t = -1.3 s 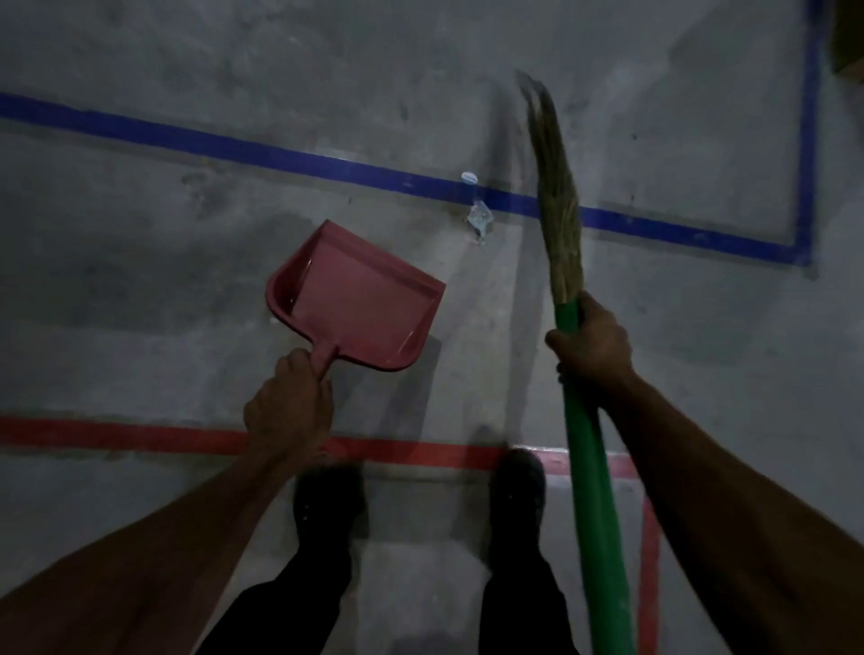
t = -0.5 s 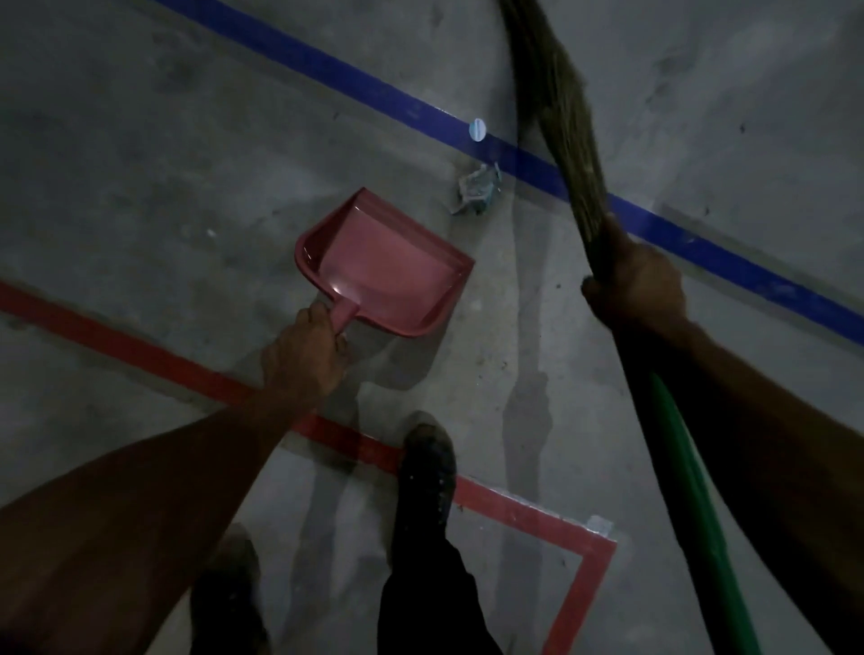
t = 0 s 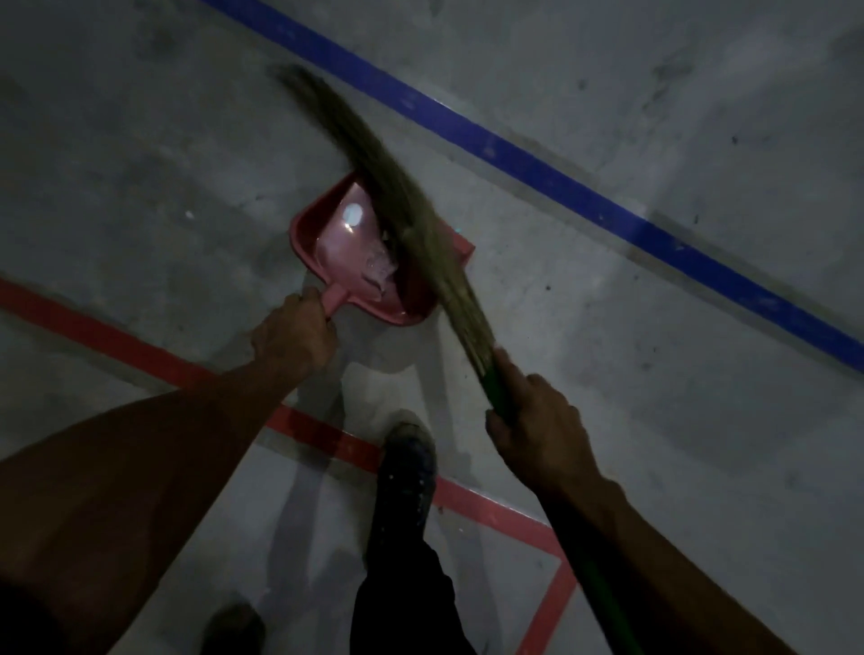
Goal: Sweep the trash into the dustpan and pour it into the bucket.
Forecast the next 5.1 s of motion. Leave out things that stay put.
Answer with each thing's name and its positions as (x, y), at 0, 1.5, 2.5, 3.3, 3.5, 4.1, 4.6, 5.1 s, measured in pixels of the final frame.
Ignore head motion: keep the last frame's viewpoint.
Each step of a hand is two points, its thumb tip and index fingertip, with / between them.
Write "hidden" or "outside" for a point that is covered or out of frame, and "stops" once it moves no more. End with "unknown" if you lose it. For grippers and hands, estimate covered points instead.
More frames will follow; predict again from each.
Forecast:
red plastic dustpan: (367, 253) (308, 315) (247, 362) (134, 485) (125, 479) (36, 481) hidden hidden
grass broom with green handle: (499, 389) (498, 377) (341, 516) (274, 484) (232, 577) (165, 645) hidden hidden
round white sticker: (352, 215) (279, 277) (232, 311) (121, 440) (123, 428) (38, 419) outside hidden
crumpled clear plastic wrapper: (378, 266) (314, 311) (237, 346) (136, 475) (136, 463) (64, 461) outside hidden
small turquoise scrap: hidden (327, 309) hidden (141, 485) (139, 478) (44, 481) hidden hidden
left hand: (327, 323)/(312, 310) (248, 398)/(236, 388) (204, 444)/(191, 435) (102, 593)/(93, 590) (110, 578)/(97, 575) (11, 622)/(11, 597) outside unknown
right hand: (490, 406)/(499, 337) (480, 392)/(494, 330) (334, 544)/(325, 467) (263, 513)/(268, 436) (229, 610)/(223, 536) outside/(141, 566) unknown

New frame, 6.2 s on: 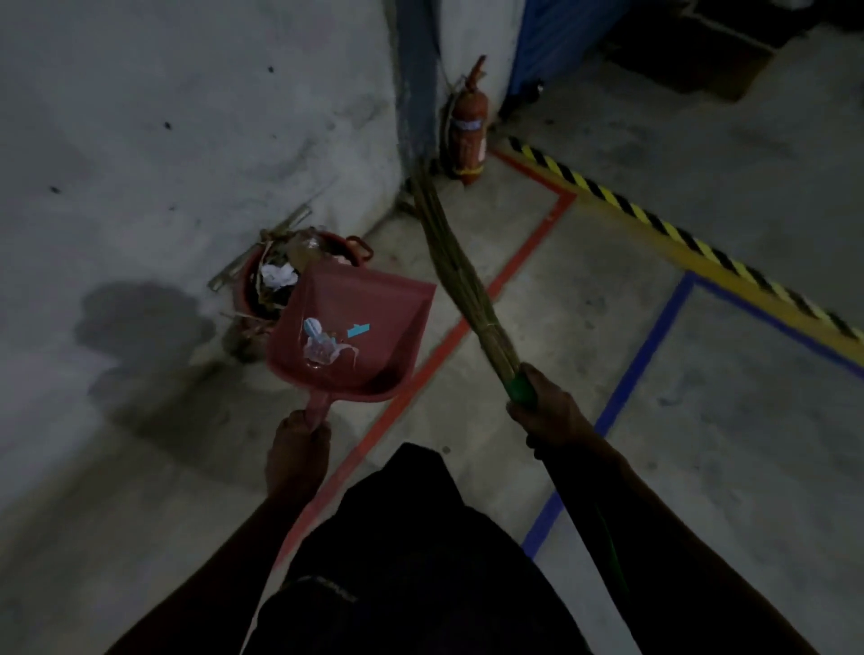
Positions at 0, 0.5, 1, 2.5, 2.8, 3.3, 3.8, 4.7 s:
red plastic dustpan: (351, 332) (315, 281) (285, 240) (300, 221) (297, 229) (314, 213) (325, 199) (338, 199)
grass broom with green handle: (521, 392) (472, 231) (401, 155) (364, 141) (371, 141) (377, 137) (404, 139) (400, 145)
round white sticker: (312, 327) (286, 289) (265, 257) hidden hidden hidden hidden hidden
crumpled clear plastic wrapper: (321, 351) (301, 302) (284, 262) hidden hidden hidden hidden hidden
small turquoise scrap: (358, 330) (320, 279) (290, 238) hidden hidden hidden hidden hidden
right hand: (509, 401)/(521, 360) (470, 242)/(456, 213) (405, 162)/(380, 150) (374, 139)/(352, 150) (383, 139)/(359, 150) (388, 139)/(365, 148) (415, 136)/(387, 147) (411, 142)/(390, 153)

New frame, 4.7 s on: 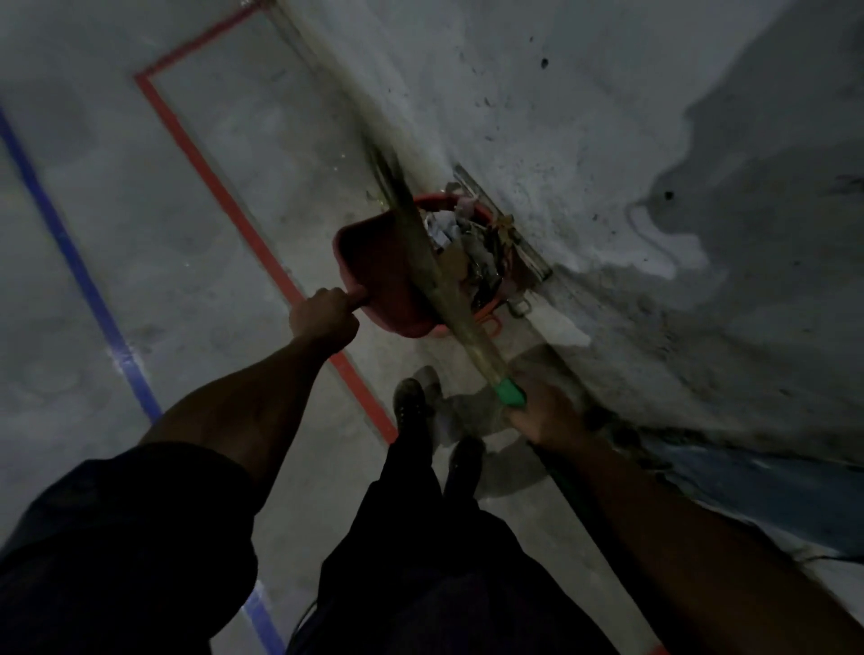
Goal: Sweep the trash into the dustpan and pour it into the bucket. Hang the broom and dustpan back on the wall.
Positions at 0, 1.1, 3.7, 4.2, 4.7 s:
red plastic dustpan: (389, 274) (247, 370) hidden hidden outside
grass broom with green handle: (510, 393) (468, 399) hidden outside outside
left hand: (338, 307)/(366, 291) (281, 426)/(277, 433) unknown
right hand: (501, 409)/(507, 375) (450, 421)/(448, 371) unknown

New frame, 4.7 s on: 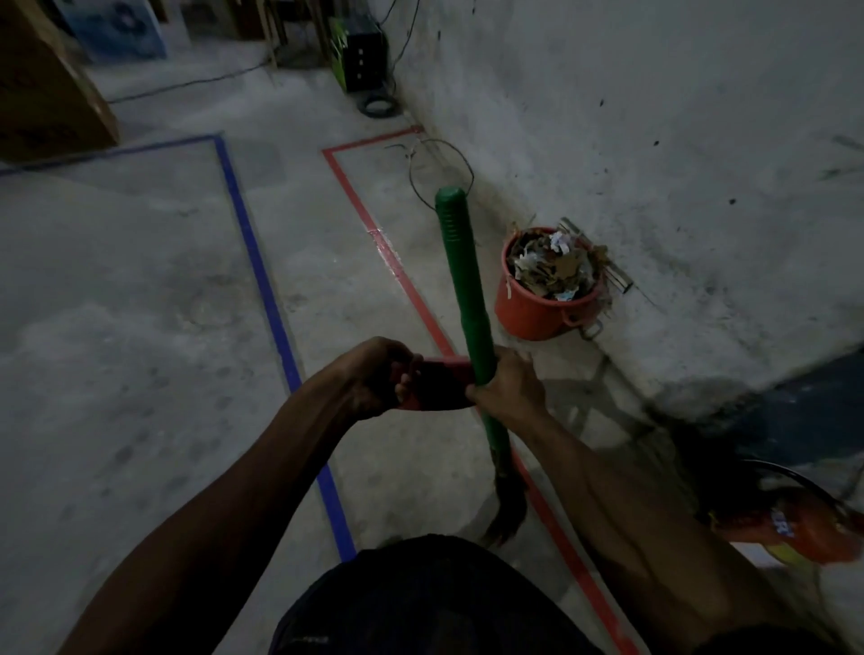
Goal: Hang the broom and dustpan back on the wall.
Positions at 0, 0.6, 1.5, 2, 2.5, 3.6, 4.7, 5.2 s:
red plastic dustpan: (439, 384) (447, 369) (458, 362) (440, 372) (448, 370) (500, 372) (587, 352) (612, 452)
grass broom with green handle: (485, 371) (507, 366) (531, 360) (519, 370) (531, 370) (567, 390) (665, 418) (729, 571)
left hand: (410, 356)/(417, 365) (425, 305)/(434, 322) (448, 292)/(454, 272) (455, 234)/(467, 229) (380, 176)/(395, 164) (510, 180)/(537, 181) (666, 200)/(687, 191) (767, 317)/(807, 319)
right hand: (464, 390)/(479, 352) (486, 387)/(502, 366) (508, 381)/(522, 371) (498, 391)/(510, 375) (508, 394)/(519, 381) (546, 407)/(558, 396) (713, 335)/(745, 340) (847, 496)/outside

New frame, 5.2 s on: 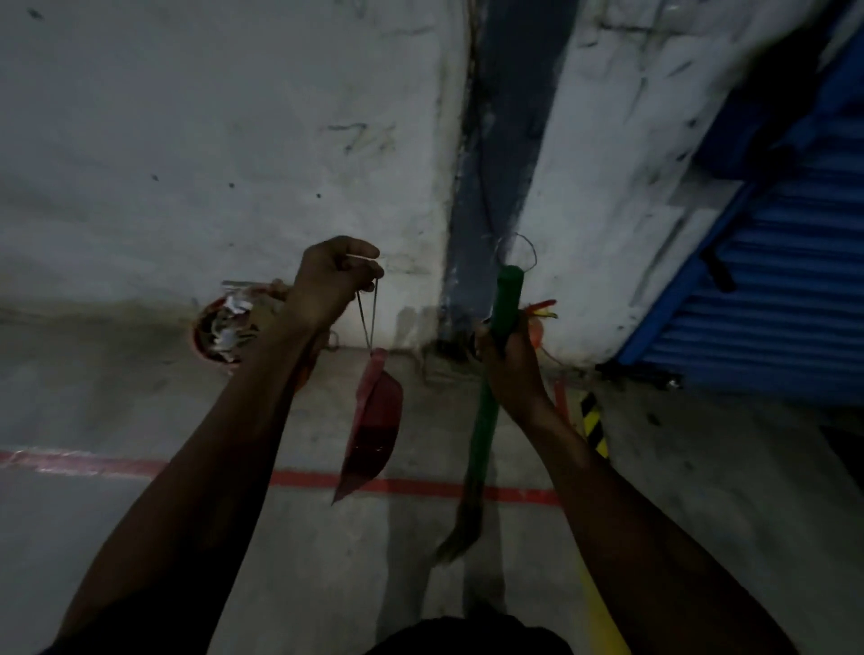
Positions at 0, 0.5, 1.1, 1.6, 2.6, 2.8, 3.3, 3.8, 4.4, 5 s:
red plastic dustpan: (371, 432) (518, 415) (633, 267) (683, 76) outside outside outside outside outside outside
grass broom with green handle: (485, 419) (665, 405) (798, 191) outside outside outside outside outside outside outside
left hand: (361, 273)/(375, 260) (565, 254)/(575, 248) (735, 6)/outside outside outside outside outside outside outside outside
right hand: (480, 328)/(490, 317) (662, 297)/(671, 298) (833, 31)/(822, 48) outside outside outside outside outside outside outside

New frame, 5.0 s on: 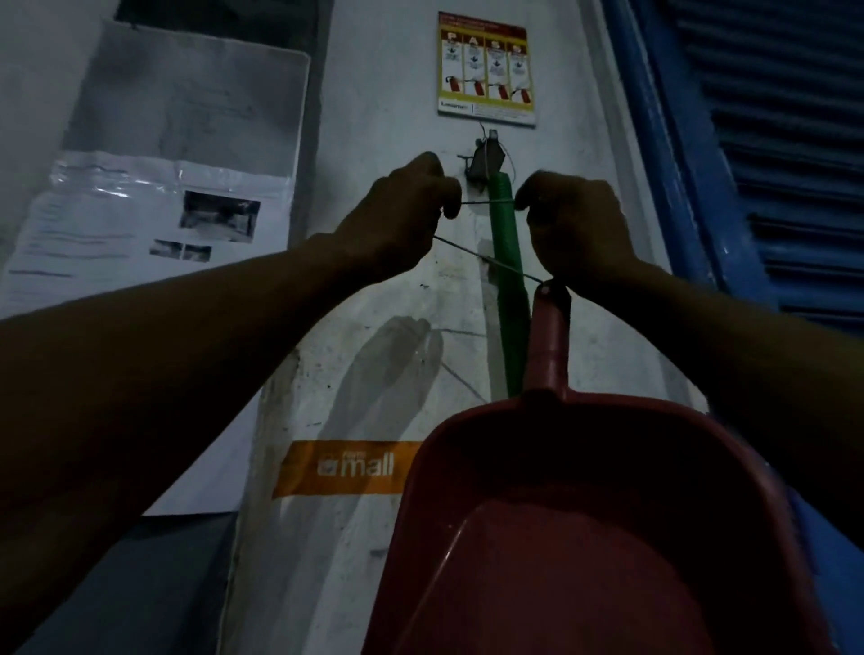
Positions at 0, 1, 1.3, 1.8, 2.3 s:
red plastic dustpan: (587, 547) (508, 407) (542, 446) (530, 525) (530, 525)
left hand: (432, 206)/(450, 205) (442, 171)/(451, 133) (470, 190)/(466, 160) (450, 272)/(426, 256) (367, 484)/(330, 467)
right hand: (539, 201)/(519, 196) (512, 163)/(510, 150) (506, 187)/(506, 172) (550, 267)/(538, 259) (705, 465)/(686, 437)

